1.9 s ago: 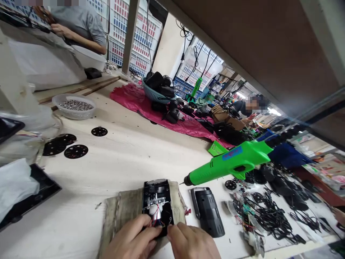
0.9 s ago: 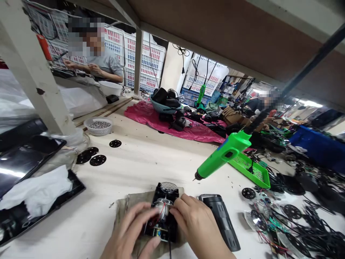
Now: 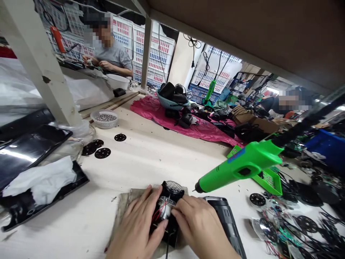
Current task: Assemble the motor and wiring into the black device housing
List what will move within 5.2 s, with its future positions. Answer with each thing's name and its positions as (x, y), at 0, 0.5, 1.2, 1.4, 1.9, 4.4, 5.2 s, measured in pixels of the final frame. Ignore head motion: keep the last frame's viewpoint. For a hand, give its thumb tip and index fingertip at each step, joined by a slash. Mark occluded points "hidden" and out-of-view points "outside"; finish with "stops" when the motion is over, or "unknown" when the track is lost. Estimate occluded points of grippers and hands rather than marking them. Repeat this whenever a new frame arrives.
motor assembly with wires and circuit board: (166, 209) (166, 211) (168, 213) (170, 215) (170, 213) (170, 217) (171, 219)
left hand: (158, 215)/(161, 189) (161, 218)/(162, 188) (161, 222)/(166, 190) (162, 225)/(167, 190) (162, 226)/(167, 190) unknown
right hand: (176, 206)/(177, 216) (179, 212)/(182, 224) (180, 213)/(183, 228) (184, 217)/(186, 230) (181, 214)/(183, 226) (178, 216)/(186, 218) unknown

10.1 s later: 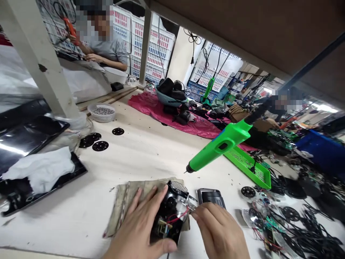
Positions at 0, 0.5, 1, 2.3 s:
black device housing: (171, 212) (174, 215) (172, 213) (155, 199)
motor assembly with wires and circuit board: (183, 209) (219, 220) hidden (207, 205)
left hand: (172, 236)/(167, 188) (170, 237)/(169, 193) (179, 249)/(176, 245) (159, 230)/(169, 228)
right hand: (198, 216)/(194, 220) (227, 227)/(225, 225) unknown

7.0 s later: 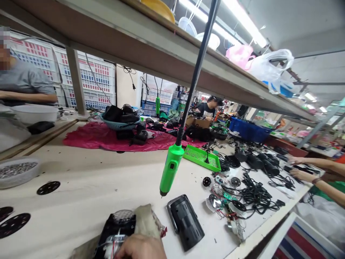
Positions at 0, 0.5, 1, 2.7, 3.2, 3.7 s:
black device housing: hidden (118, 244) (114, 250) (114, 250) (113, 248) (119, 243)

